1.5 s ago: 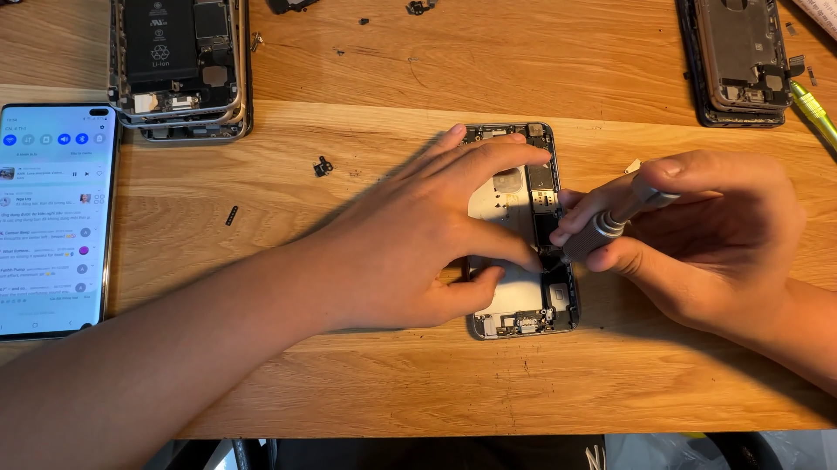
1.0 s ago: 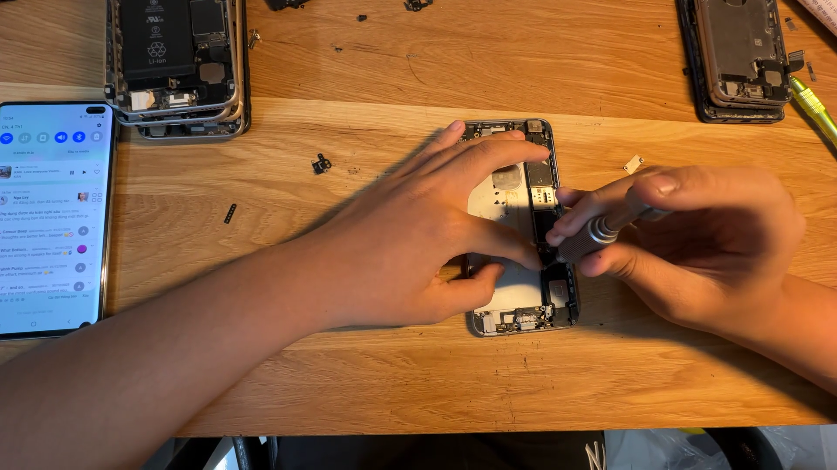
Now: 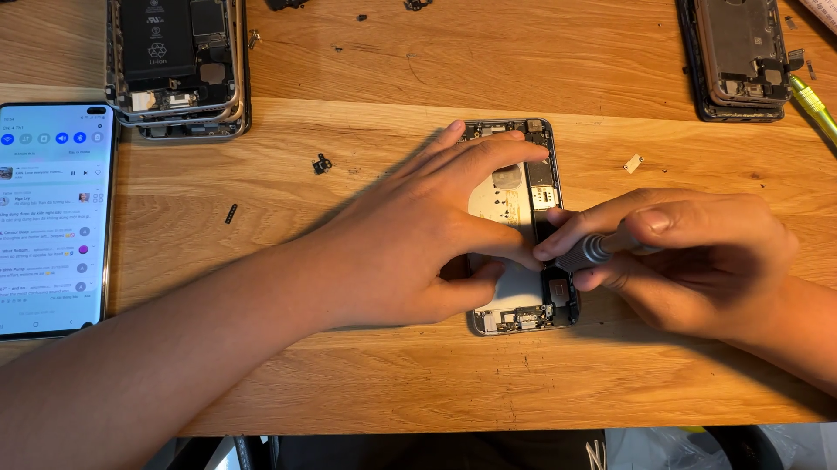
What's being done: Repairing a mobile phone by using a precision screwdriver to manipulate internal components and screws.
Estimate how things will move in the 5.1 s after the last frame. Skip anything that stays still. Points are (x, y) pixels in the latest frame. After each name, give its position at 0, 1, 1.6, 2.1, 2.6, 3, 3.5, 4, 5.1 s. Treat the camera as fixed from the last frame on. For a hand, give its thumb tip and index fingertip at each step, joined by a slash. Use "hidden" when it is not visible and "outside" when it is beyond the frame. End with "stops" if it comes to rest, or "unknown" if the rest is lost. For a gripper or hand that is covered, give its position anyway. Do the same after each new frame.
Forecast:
gray precision screwdriver: (594, 248) (606, 259) (607, 277) (602, 139) (549, 139) (544, 141) (558, 131) (572, 118) (589, 124)
left hand: (498, 284)/(521, 276) (497, 282)/(535, 283) (477, 208)/(513, 214) (466, 189)/(493, 190) (472, 190)/(496, 188) (479, 197)/(500, 192) (495, 219)/(500, 203) (507, 224)/(504, 208) (512, 221)/(504, 216)
right hand: (598, 279)/(646, 224) (632, 304)/(661, 239) (608, 293)/(635, 284) (578, 187)/(647, 65) (534, 186)/(585, 79) (532, 188)/(582, 80) (540, 176)/(596, 66) (553, 166)/(620, 46) (563, 167)/(649, 50)

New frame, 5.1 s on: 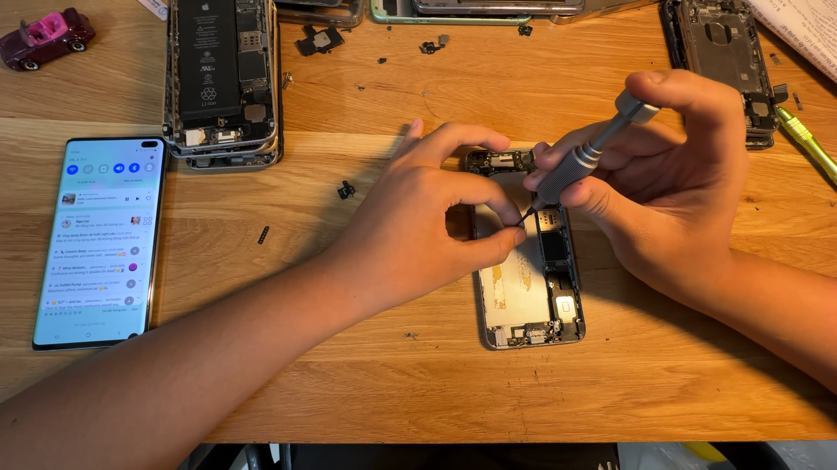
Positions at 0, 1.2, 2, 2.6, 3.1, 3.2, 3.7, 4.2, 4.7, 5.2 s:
gray precision screwdriver: (587, 154) (625, 192) (610, 286) (600, 298) (598, 304) (598, 304) (599, 313) (602, 320) (612, 328) (603, 319)
left hand: (520, 240)/(512, 236) (515, 258)/(523, 214) (495, 224)/(530, 191) stops
right hand: (566, 192)/(637, 93) (605, 228)/(708, 139) (606, 318)/(662, 252) (604, 335)/(644, 272) (604, 339)/(637, 284) (605, 340)/(635, 287) (630, 335)/(646, 305) (640, 347)/(652, 318) (632, 339)/(661, 334) (629, 348)/(642, 323)

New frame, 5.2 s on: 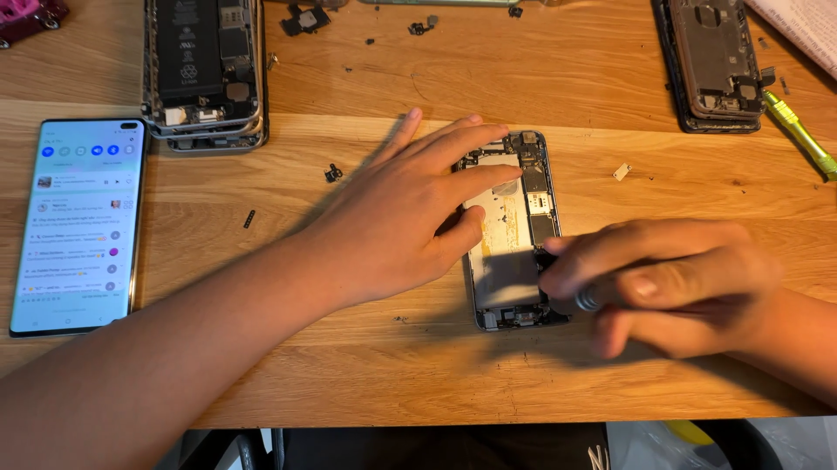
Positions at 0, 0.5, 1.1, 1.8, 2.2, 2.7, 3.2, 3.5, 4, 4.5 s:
gray precision screwdriver: (588, 299) (561, 145) (586, 136) (585, 136) (595, 138) (584, 151) (622, 241) (614, 293) (599, 293) (592, 294)
left hand: (482, 212)/(520, 172) (485, 208)/(518, 183) (503, 230)/(514, 213) (510, 222)/(505, 211) (508, 223)/(503, 216) (504, 227)/(510, 217) (498, 229)/(516, 198) (487, 215)/(509, 199) stops
right hand: (614, 328)/(626, 301) (549, 191)/(594, 93) (560, 178)/(634, 82) (565, 172)/(645, 75) (573, 173)/(658, 75) (567, 183)/(648, 91) (627, 295)/(711, 185) (611, 330)/(623, 308) (603, 325)/(621, 278) (598, 331)/(633, 274)

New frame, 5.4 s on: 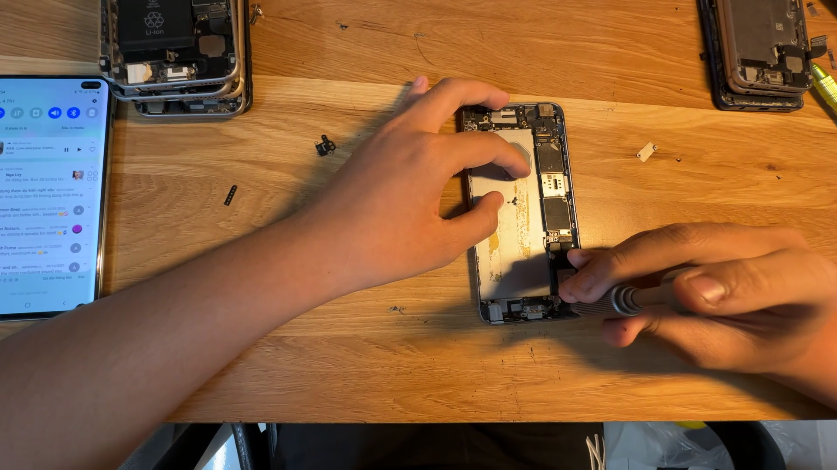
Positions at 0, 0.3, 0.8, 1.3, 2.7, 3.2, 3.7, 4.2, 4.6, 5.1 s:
gray precision screwdriver: (624, 299) (622, 304) (620, 304) (623, 317) (622, 306) (619, 314) (622, 322) (621, 306) (654, 174) (572, 88)
left hand: (498, 200)/(523, 183) (498, 200)/(523, 184) (497, 202)/(522, 186) (498, 202)/(523, 186) (500, 205)/(523, 185) (500, 204)/(524, 185) (502, 200)/(527, 182) (505, 199)/(530, 180) (498, 185)/(528, 160) (484, 178)/(508, 155)
right hand: (629, 326)/(678, 298) (636, 337)/(660, 305) (619, 331)/(666, 309) (641, 330)/(671, 321) (630, 337)/(685, 305) (659, 335)/(680, 324) (678, 352)/(684, 323) (657, 341)/(660, 269) (635, 228)/(719, 102) (555, 145)/(614, 8)

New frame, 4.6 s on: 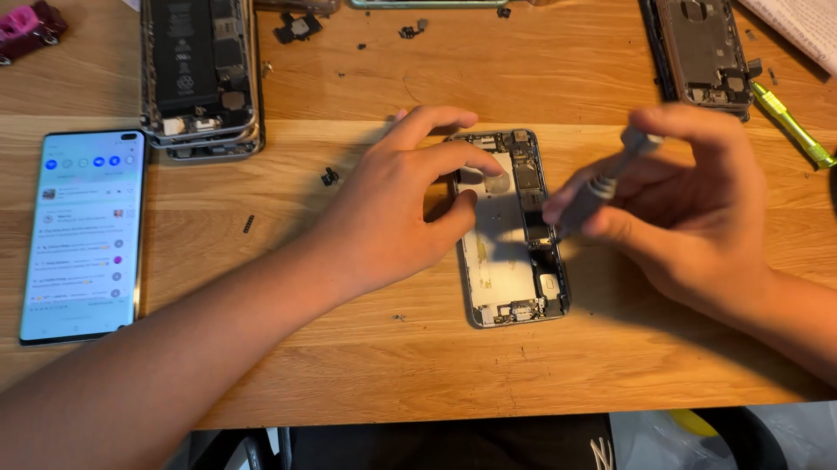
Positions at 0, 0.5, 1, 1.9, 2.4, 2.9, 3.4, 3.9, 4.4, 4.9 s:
gray precision screwdriver: (602, 187) (528, 120) (519, 117) (534, 121) (543, 123) (510, 62) (500, 77) (497, 84) (501, 106) (497, 99)
left hand: (477, 202)/(501, 180) (464, 197)/(484, 176) (468, 194)/(486, 176) (483, 201)/(487, 197) (491, 215)/(496, 183) (491, 253)/(463, 115) (489, 253)/(460, 123) (491, 253)/(462, 129) (488, 253)/(462, 111) (490, 253)/(463, 107)
right hand: (593, 234)/(642, 128) (520, 167)/(554, 58) (514, 165)/(541, 59) (523, 169)/(567, 63) (526, 169)/(584, 65) (505, 112)/(543, 0) (496, 121)/(525, 19) (495, 130)/(521, 32) (510, 130)/(527, 60) (523, 105)/(529, 63)

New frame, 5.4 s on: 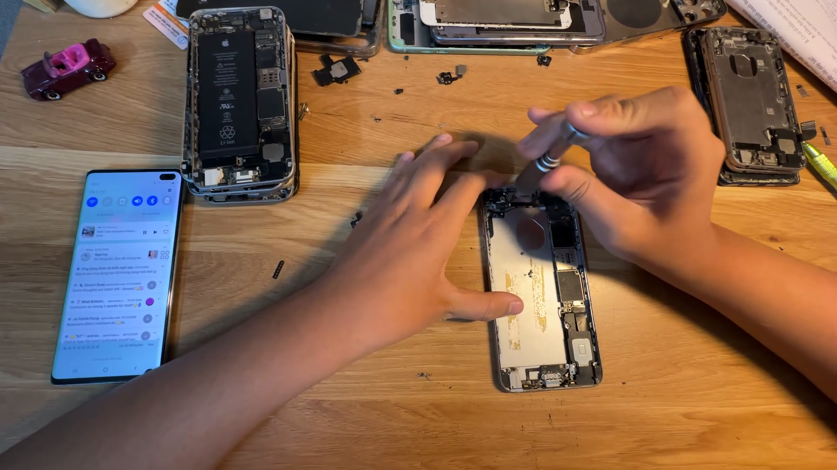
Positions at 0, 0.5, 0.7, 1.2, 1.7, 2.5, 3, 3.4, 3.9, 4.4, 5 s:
gray precision screwdriver: (547, 162) (542, 166) (537, 167) (541, 172) (541, 167) (535, 160) (583, 151) (630, 271) (630, 285) (625, 300) (631, 310)
right hand: (547, 191)/(588, 126) (546, 195)/(576, 127) (545, 187)/(571, 133) (533, 211)/(572, 137) (552, 185)/(569, 135) (532, 199)/(565, 117) (565, 190)/(625, 89) (625, 305)/(693, 238) (628, 319)/(684, 257) (635, 323)/(669, 273) (655, 338)/(678, 297)

